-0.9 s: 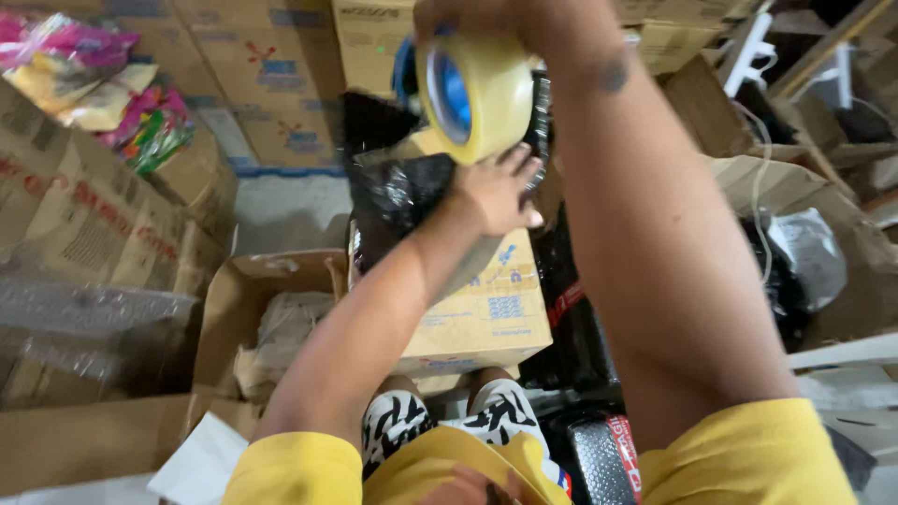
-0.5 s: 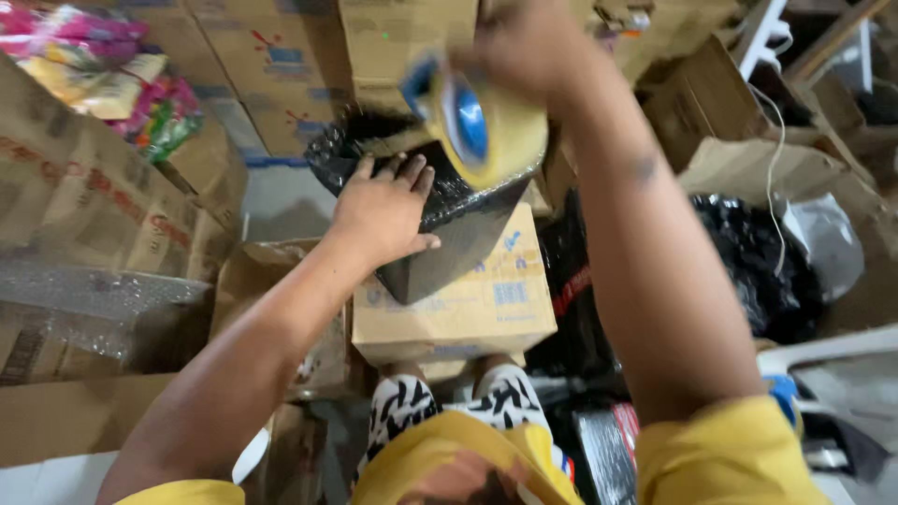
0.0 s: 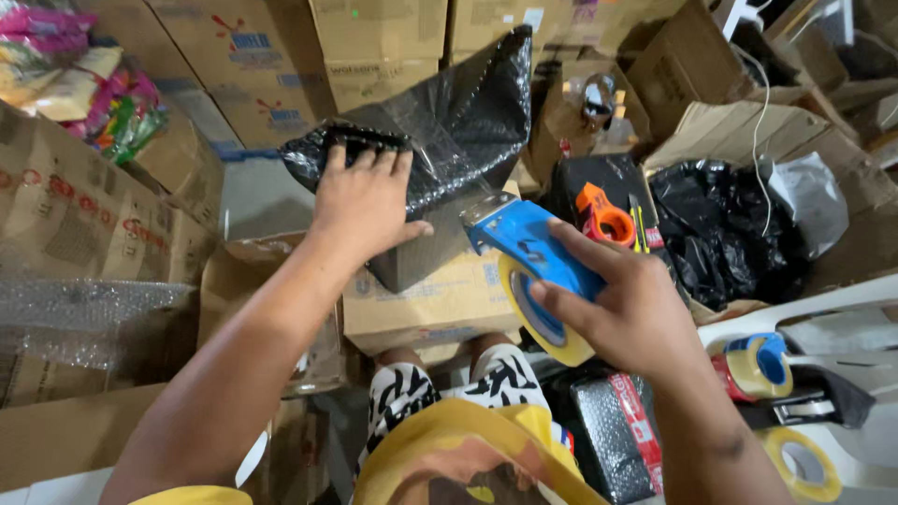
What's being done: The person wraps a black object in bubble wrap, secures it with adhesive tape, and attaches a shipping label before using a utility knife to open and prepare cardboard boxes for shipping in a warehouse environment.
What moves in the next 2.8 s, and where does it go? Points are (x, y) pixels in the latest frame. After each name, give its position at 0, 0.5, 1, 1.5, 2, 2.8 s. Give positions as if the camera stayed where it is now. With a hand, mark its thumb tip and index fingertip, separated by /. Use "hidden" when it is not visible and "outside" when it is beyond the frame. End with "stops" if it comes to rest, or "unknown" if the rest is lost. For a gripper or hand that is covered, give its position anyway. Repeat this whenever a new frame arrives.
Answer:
black bubble-wrapped package: (428, 161) (459, 162) (433, 164) (411, 171) (475, 187) (460, 195)
blue tape dispenser with clear tape: (540, 278) (553, 291) (677, 283) (662, 303) stops
left hand: (423, 238)/(401, 153) (446, 231)/(480, 186) (467, 217)/(467, 154) (384, 160)/(348, 107) (450, 252)/(403, 210) (464, 288)/(466, 207)
right hand: (530, 292)/(554, 226) (500, 301)/(511, 264) (642, 309)/(657, 286) (516, 253)/(544, 226) (545, 101)/(498, 103) (544, 300)/(526, 235)

